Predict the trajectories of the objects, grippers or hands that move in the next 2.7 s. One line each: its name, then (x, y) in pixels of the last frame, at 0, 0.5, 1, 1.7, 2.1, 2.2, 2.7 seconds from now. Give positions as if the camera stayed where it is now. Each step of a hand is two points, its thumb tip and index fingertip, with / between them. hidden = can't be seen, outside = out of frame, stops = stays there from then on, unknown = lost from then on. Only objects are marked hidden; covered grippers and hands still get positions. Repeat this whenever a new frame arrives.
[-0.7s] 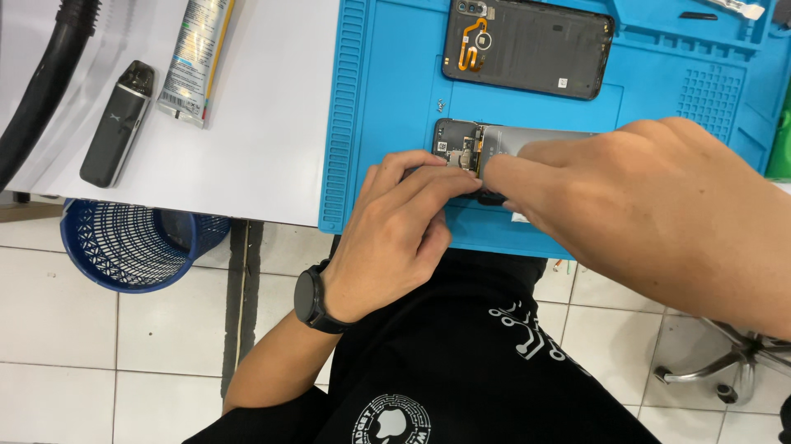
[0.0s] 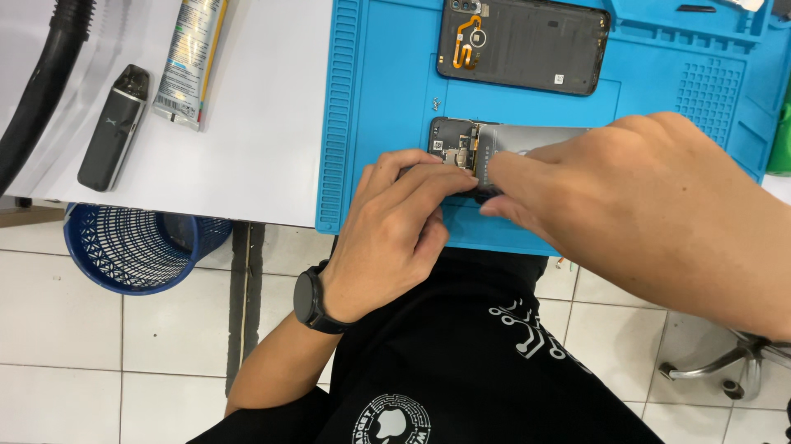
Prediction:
silver precision screwdriver: hidden hidden hidden hidden (751, 101) (773, 86) outside
left hand: (427, 215)/(470, 180) (428, 214)/(471, 180) (427, 215)/(471, 180) (428, 215)/(471, 181) (435, 193)/(461, 166) (439, 179)/(459, 153) (414, 145)/(423, 130)
right hand: (515, 203)/(562, 203) (499, 203)/(553, 194) (501, 203)/(568, 209) (506, 200)/(568, 210) (747, 133)/(722, 130) (761, 109)/(761, 108) outside

